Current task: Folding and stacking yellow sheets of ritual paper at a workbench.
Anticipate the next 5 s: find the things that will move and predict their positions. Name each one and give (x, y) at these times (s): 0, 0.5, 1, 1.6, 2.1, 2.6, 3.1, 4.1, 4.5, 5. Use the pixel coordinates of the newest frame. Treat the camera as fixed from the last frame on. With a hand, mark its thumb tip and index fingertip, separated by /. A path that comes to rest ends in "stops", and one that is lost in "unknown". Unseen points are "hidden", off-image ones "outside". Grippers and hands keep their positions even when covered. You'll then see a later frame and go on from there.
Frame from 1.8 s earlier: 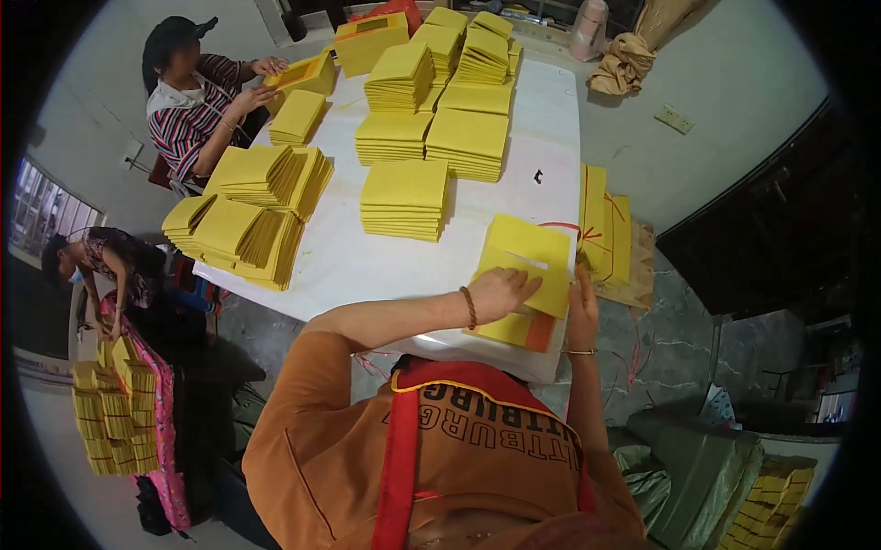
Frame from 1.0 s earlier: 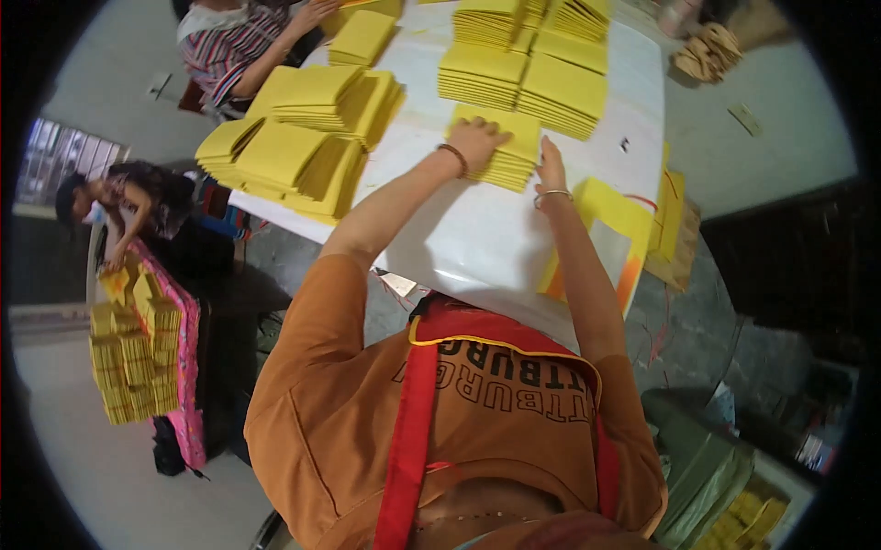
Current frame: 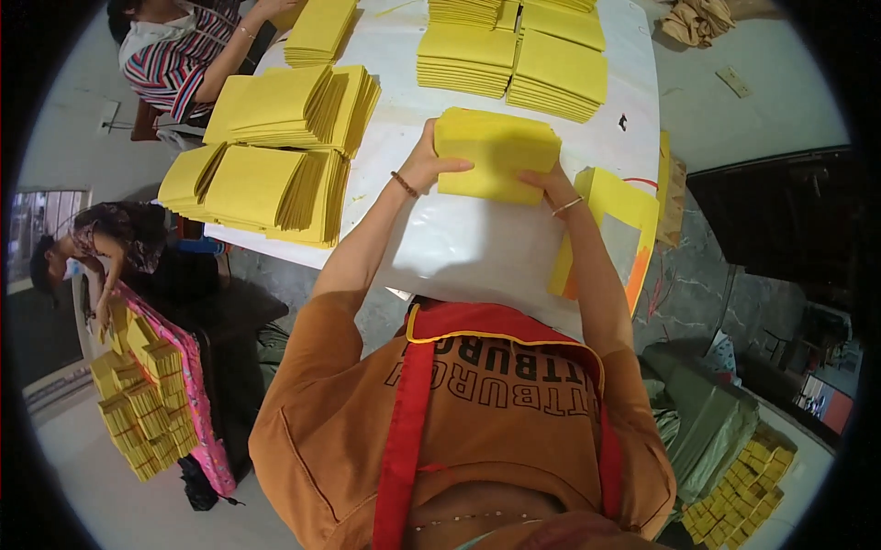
stack of folded yellow paper: (496, 155) (485, 156) (474, 135) (480, 149) (569, 42) (564, 8) (563, 18) (568, 12) stops
left hand: (469, 164)/(456, 123) (455, 184)/(444, 130) (463, 155)/(413, 101) (466, 145)/(458, 117) (554, 32)/(542, 28) outside/(556, 2) (548, 1)/(548, 9) (542, 201)/(544, 189) (570, 218)/(565, 201) (574, 229)/(556, 201)
right hand: (516, 173)/(534, 135) (499, 188)/(519, 146) (503, 170)/(518, 143) (500, 152)/(518, 122) (593, 37)/(573, 34) (578, 7)/(564, 14) (580, 14)/(568, 24) (687, 185)/(678, 177) (664, 235)/(650, 224) (631, 244)/(624, 228)

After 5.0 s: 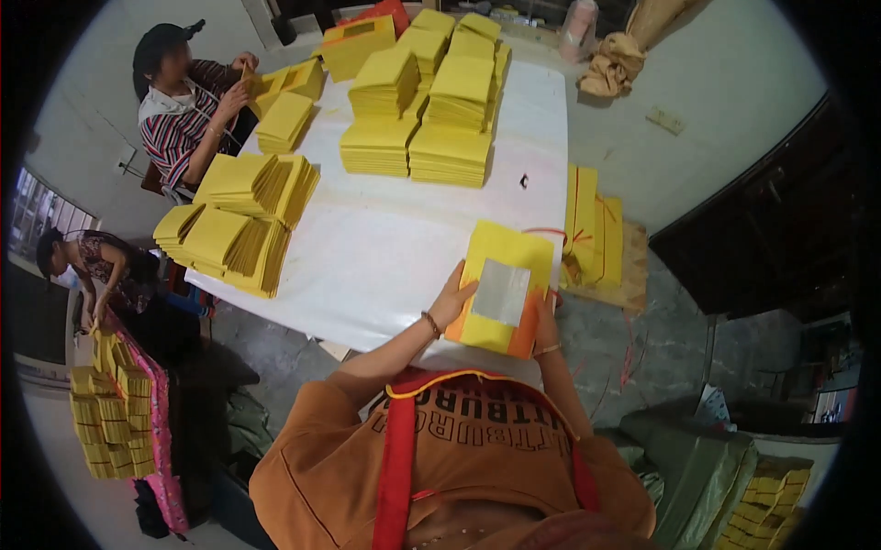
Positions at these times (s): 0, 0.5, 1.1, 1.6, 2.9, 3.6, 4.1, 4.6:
yellow ritual paper sheet: hidden (501, 283) (501, 284) (502, 283) (502, 280) (505, 278) (493, 301) (498, 283)
left hand: (477, 283)/(465, 262) (472, 317)/(479, 292) (474, 320)/(473, 316) (471, 309)/(470, 312) (474, 342)/(501, 324) (476, 319)/(485, 290) (451, 313)/(469, 311) (463, 278)/(458, 283)
right hand: (540, 293)/(538, 280) (534, 303)/(538, 285) (536, 305)/(523, 302) (544, 302)/(528, 297) (532, 314)/(525, 297) (530, 311)/(528, 294) (522, 332)/(520, 324) (526, 296)/(541, 281)

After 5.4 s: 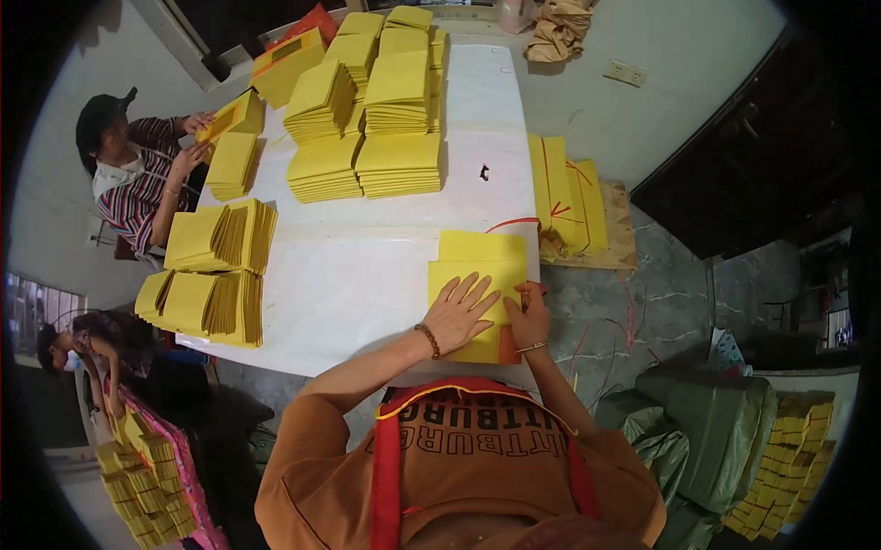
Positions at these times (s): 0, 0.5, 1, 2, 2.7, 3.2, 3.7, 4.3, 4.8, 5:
yellow ritual paper sheet: (476, 291) (479, 306) (477, 286) (357, 275) stops
left hand: (489, 323)/(498, 290) (484, 324)/(488, 283) (482, 315)/(496, 285) (434, 331)/(441, 312) (461, 333)/(460, 330) (463, 334)/(473, 324) (464, 353)/(480, 337) (464, 331)/(467, 328) (469, 358)/(490, 337) (468, 357)/(491, 335)
right hand: (508, 299)/(518, 290) (488, 322)/(497, 292) (537, 295)/(531, 283) (502, 327)/(502, 314) (525, 310)/(507, 314) (509, 330)/(504, 313) (517, 324)/(507, 314) (523, 319)/(514, 298) (515, 321)/(509, 303) (516, 321)/(510, 302)

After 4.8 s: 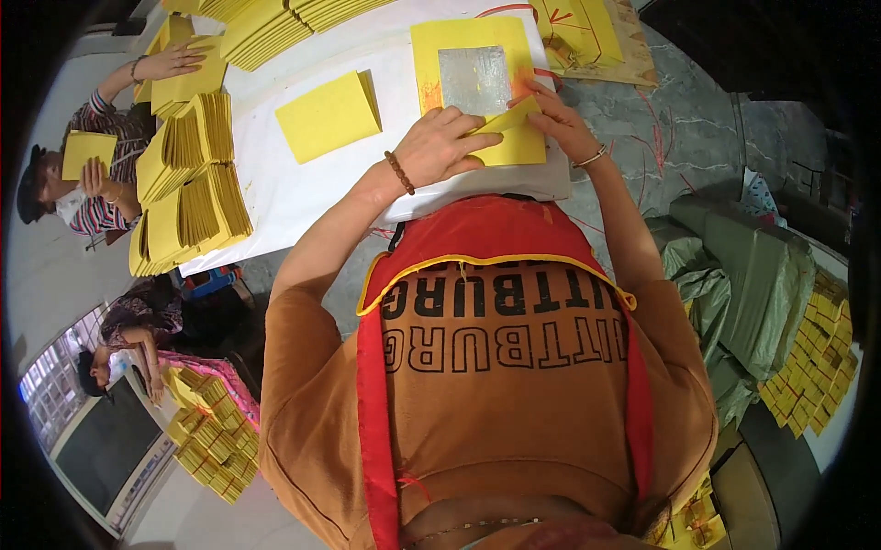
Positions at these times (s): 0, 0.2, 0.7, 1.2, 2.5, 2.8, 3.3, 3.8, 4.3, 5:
yellow ritual paper sheet: (475, 82) (475, 83) (476, 79) (478, 92) (472, 93) (470, 95) (473, 106) (373, 97) (333, 121) (326, 118)
left hand: (479, 171)/(500, 140) (478, 171)/(500, 138) (468, 130)/(473, 113) (426, 133)/(454, 113) (492, 138)/(497, 96) (503, 153)/(504, 99) (490, 138)/(493, 98) (397, 115)/(401, 75) (347, 142)/(358, 106) (445, 157)/(446, 120)
right hand: (529, 121)/(517, 102) (530, 121)/(518, 100) (525, 121)/(518, 99) (536, 124)/(523, 114) (514, 100)/(522, 81) (512, 97)/(517, 79) (506, 122)/(511, 87) (589, 69)/(577, 48) (560, 90)/(542, 76) (517, 120)/(515, 98)

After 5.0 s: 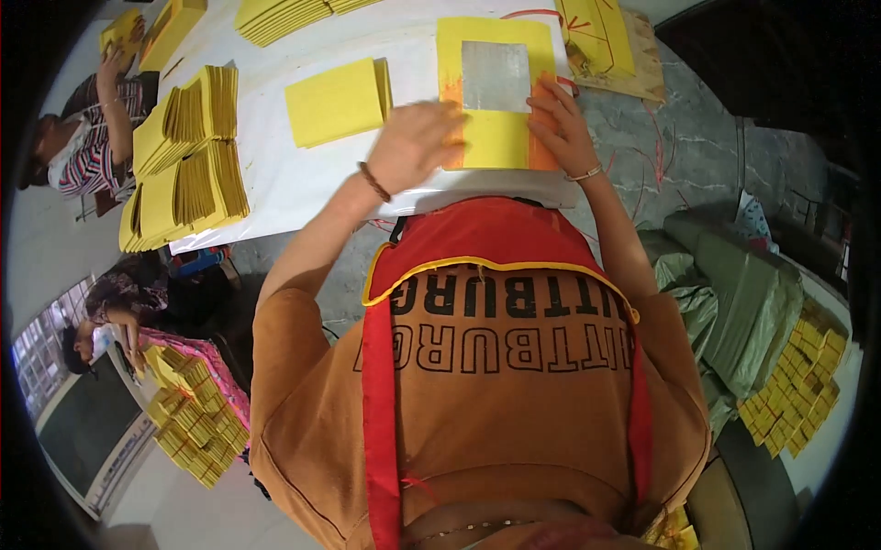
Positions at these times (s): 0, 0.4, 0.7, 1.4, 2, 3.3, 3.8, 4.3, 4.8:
yellow ritual paper sheet: (496, 82) (495, 82) (495, 81) (492, 82) (492, 103) (493, 107) (479, 98) (336, 108) (345, 106)
left hand: (457, 154)/(462, 118) (485, 154)/(484, 146) (478, 140)/(476, 138) (474, 159)/(481, 136) (446, 130)/(449, 119) (513, 139)/(515, 94) (498, 122)/(507, 79) (341, 123)/(352, 90) (353, 139)/(364, 95)
right hand: (532, 124)/(533, 102) (547, 108)/(529, 101) (549, 107)/(529, 100) (541, 131)/(528, 109) (539, 145)/(536, 129) (509, 134)/(521, 94) (604, 83)/(590, 58) (590, 97)/(568, 77) (537, 127)/(534, 104)

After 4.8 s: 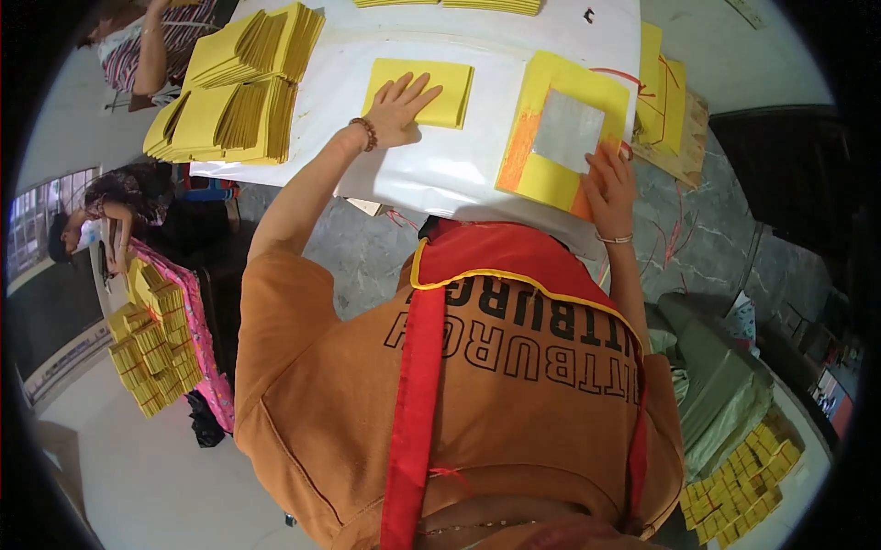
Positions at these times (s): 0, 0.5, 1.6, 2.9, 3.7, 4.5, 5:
yellow ritual paper sheet: (567, 132) (567, 132) (566, 130) (566, 123) (557, 147) (557, 138) (554, 151)
left hand: (413, 127)/(439, 90) (520, 199)/(544, 167) (527, 196)/(546, 185) (537, 172)/(543, 153) (510, 163)/(511, 156) (566, 166)/(578, 138) (562, 192)/(580, 156)
right hand: (587, 178)/(592, 157) (582, 176)/(588, 157) (613, 164)/(601, 147) (584, 182)/(590, 161) (587, 194)/(589, 179) (592, 156)/(608, 150) (577, 165)/(592, 137)

